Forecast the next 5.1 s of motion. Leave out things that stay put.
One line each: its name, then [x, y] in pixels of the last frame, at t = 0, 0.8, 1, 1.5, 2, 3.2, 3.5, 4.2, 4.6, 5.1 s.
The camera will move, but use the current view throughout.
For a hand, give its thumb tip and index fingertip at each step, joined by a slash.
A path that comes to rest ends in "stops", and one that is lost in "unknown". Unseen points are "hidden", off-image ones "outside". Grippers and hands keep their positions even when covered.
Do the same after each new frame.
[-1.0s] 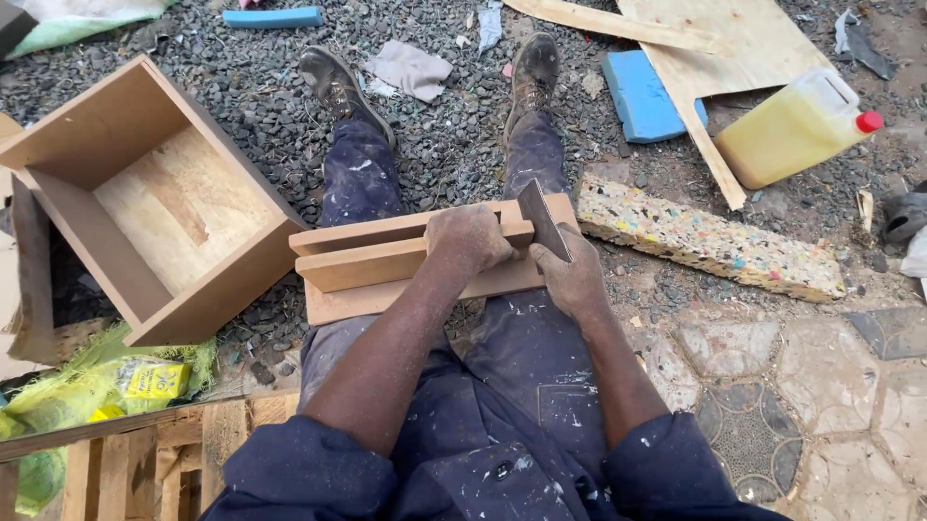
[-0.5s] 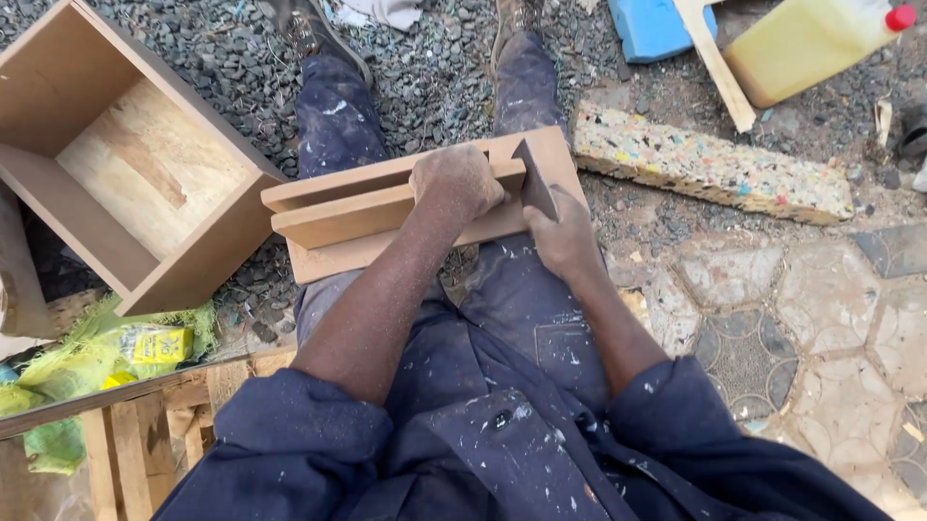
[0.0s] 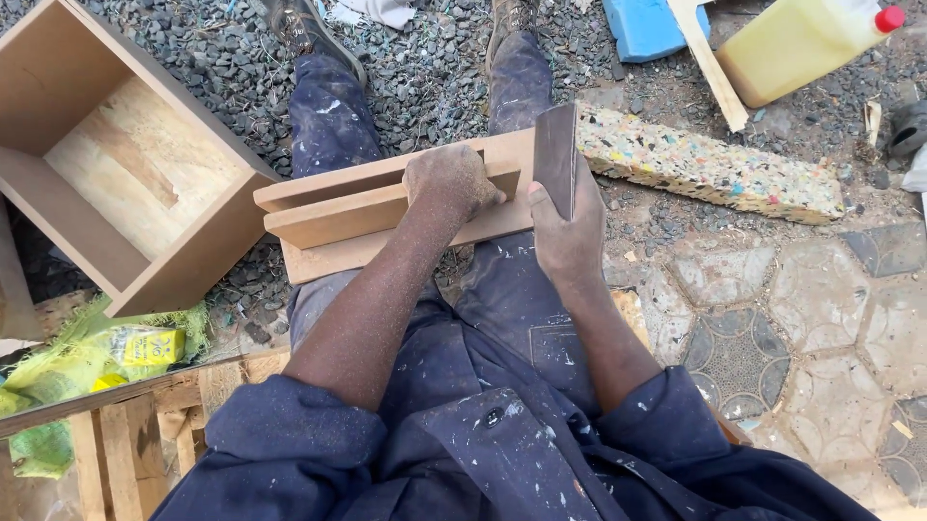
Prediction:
dark folded sandpaper: [555, 159] [532, 179] [540, 172] [547, 164] [534, 178] [535, 160] [538, 158] [552, 173] [545, 195] [572, 188]
left hand: [484, 188]/[464, 183] [473, 183]/[461, 187] [474, 181]/[464, 187] [476, 186]/[462, 181] [479, 185]/[464, 181] [478, 185]/[466, 186] [479, 189]/[465, 188] [484, 188]/[470, 189] [482, 189]/[472, 188] [473, 226]/[468, 226]
right hand: [536, 183]/[556, 147] [519, 196]/[523, 208] [529, 192]/[527, 202] [538, 188]/[542, 202] [519, 200]/[522, 205] [529, 183]/[526, 195] [528, 183]/[532, 192] [552, 176]/[547, 199] [545, 208]/[550, 196] [581, 196]/[585, 183]

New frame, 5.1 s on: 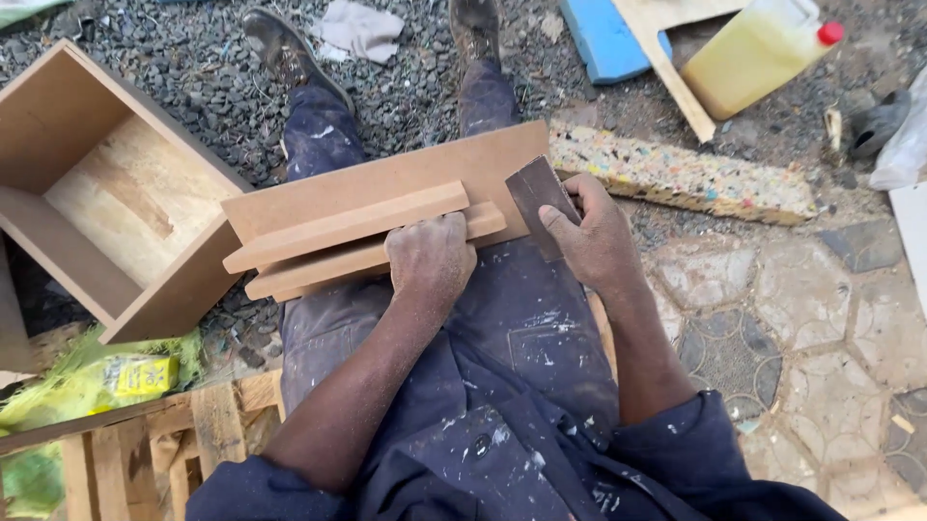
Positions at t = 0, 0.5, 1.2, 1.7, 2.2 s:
wooden panel assembly with two upright boards: [388, 211] [388, 203] [423, 189] [475, 180] [470, 176]
dark folded sandpaper: [542, 203] [530, 219] [557, 209] [582, 215] [587, 211]
left hand: [455, 243]/[450, 244] [456, 245]/[451, 247] [482, 225]/[478, 226] [497, 232]/[502, 217] [495, 226]/[497, 202]
right hand: [551, 210]/[554, 198] [523, 225]/[529, 221] [547, 218]/[555, 194] [574, 228]/[583, 188] [573, 218]/[584, 197]

